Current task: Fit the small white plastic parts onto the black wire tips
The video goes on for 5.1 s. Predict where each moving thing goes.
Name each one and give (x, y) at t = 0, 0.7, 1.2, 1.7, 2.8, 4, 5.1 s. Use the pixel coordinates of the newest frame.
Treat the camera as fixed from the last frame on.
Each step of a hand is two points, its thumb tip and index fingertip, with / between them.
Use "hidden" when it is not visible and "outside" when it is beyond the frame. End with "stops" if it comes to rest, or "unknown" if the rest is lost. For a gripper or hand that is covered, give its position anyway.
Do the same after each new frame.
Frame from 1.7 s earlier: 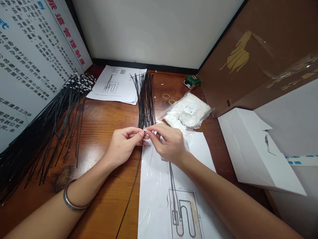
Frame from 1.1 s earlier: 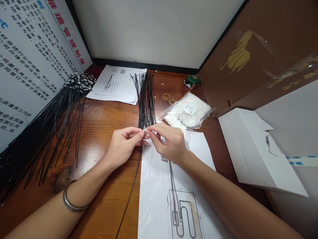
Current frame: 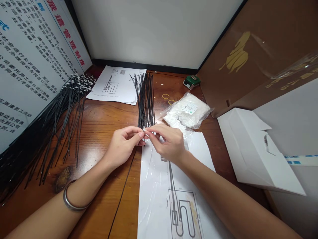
left hand: (148, 133)/(147, 135) (147, 134)/(147, 137) (147, 134)/(148, 137) (148, 134)/(147, 136) (145, 133)/(146, 140) (147, 135)/(151, 140) (148, 135)/(150, 141)

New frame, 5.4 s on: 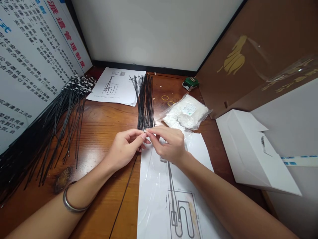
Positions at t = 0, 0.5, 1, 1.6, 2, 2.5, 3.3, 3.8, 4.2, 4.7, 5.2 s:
thin black wire: (127, 185) (136, 186) (133, 185) (131, 186) (109, 193) (100, 162) (88, 125) stops
thin black wire: hidden hidden hidden hidden hidden hidden hidden (140, 127) (122, 166) (122, 182) (116, 182)
small white plastic part: hidden hidden hidden hidden hidden hidden hidden (179, 119) (181, 116) (155, 119) (155, 120)
left hand: (148, 135)/(151, 138) (147, 134)/(150, 138) (146, 135)/(149, 140) (147, 136)/(149, 142) (140, 135)/(142, 133) (77, 95)/(72, 81) (144, 124)/(140, 129) (140, 129)/(136, 137) (122, 169)/(106, 182) (132, 162)/(124, 173) (135, 140)/(130, 147)
right hand: (150, 133)/(144, 134) (149, 133)/(144, 134) (150, 131)/(145, 133) (150, 130)/(146, 132) (184, 98)/(176, 101) (190, 123)/(181, 120) (187, 123)/(179, 118) (186, 122)/(179, 123) (187, 114)/(183, 117) (158, 120)/(153, 120) (158, 121)/(155, 123)

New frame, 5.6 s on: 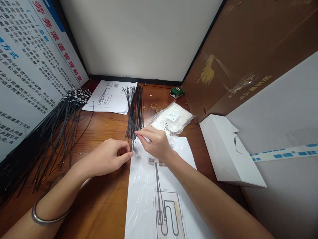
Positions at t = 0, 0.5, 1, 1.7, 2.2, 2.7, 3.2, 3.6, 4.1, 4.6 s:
thin black wire: (113, 183) (118, 186) (119, 182) (116, 182) (118, 183) (120, 182) (117, 181) (116, 181) stops
left hand: (133, 151)/(128, 158) (138, 139)/(135, 146) (137, 141)/(135, 145) (137, 139)/(134, 144) (138, 141)/(135, 146) (136, 140)/(136, 140) (136, 132)/(135, 133) (135, 134)/(134, 136) stops

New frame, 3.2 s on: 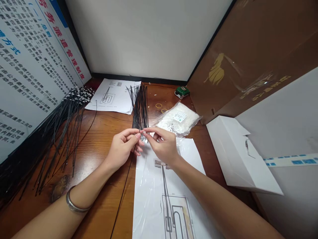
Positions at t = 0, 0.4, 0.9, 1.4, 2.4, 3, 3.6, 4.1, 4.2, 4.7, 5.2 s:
thin black wire: (124, 185) (122, 185) (121, 185) (120, 185) (121, 185) (120, 186) (118, 186) (115, 188) (113, 188) (113, 188) (116, 186)
left hand: (143, 134)/(142, 134) (142, 135)/(140, 137) (143, 137)/(141, 136) (143, 137)/(141, 139) stops
right hand: (146, 133)/(143, 132) (145, 134)/(141, 132) (146, 133)/(143, 135) (145, 134)/(142, 132) (144, 135)/(141, 135) (143, 135)/(141, 136) stops

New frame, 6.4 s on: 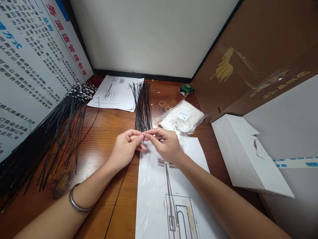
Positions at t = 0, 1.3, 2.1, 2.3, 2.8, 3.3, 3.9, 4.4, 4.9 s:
thin black wire: (121, 185) (119, 185) (69, 143) hidden hidden hidden hidden hidden hidden
small white plastic part: (144, 133) (143, 134) (94, 102) hidden hidden hidden hidden hidden hidden
left hand: (147, 135)/(144, 137) (147, 135)/(144, 138) (93, 106)/(95, 105) (104, 100)/(102, 92) (146, 118)/(145, 119) (143, 118)/(144, 118) (146, 117)/(144, 118) (147, 119)/(146, 117) (144, 116)/(141, 122)
right hand: (146, 136)/(144, 136) (146, 136)/(143, 136) (184, 127)/(178, 127) (183, 125)/(177, 123) (183, 125)/(177, 127) (182, 124)/(178, 126) (183, 125)/(178, 127) (181, 124)/(177, 126) (184, 123)/(179, 125)

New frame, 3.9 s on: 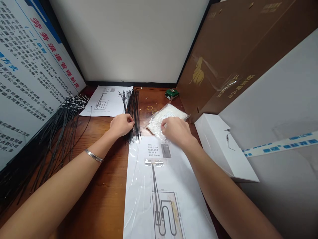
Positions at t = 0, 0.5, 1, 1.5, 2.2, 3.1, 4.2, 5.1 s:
thin black wire: hidden hidden (131, 124) (107, 156) (112, 142) (116, 135) hidden hidden
thin black wire: hidden hidden hidden (125, 146) (130, 151) (124, 148) (135, 152) (140, 169)
small white plastic part: (162, 126) (161, 126) (162, 124) (142, 131) (133, 135) (130, 132) (134, 131) (128, 126)
left hand: (134, 122)/(133, 123) (136, 125)/(135, 123) (131, 122)/(128, 128) (109, 172)/(104, 182) (131, 146)/(125, 153) (134, 141)/(124, 152) (129, 162)/(127, 136) (134, 141)/(136, 129)
right hand: (167, 127)/(163, 130) (165, 126)/(163, 129) (167, 125)/(164, 128) (145, 132)/(143, 135) (135, 138)/(133, 140) (134, 134)/(132, 133) (134, 132)/(135, 132) (129, 129)/(130, 130)

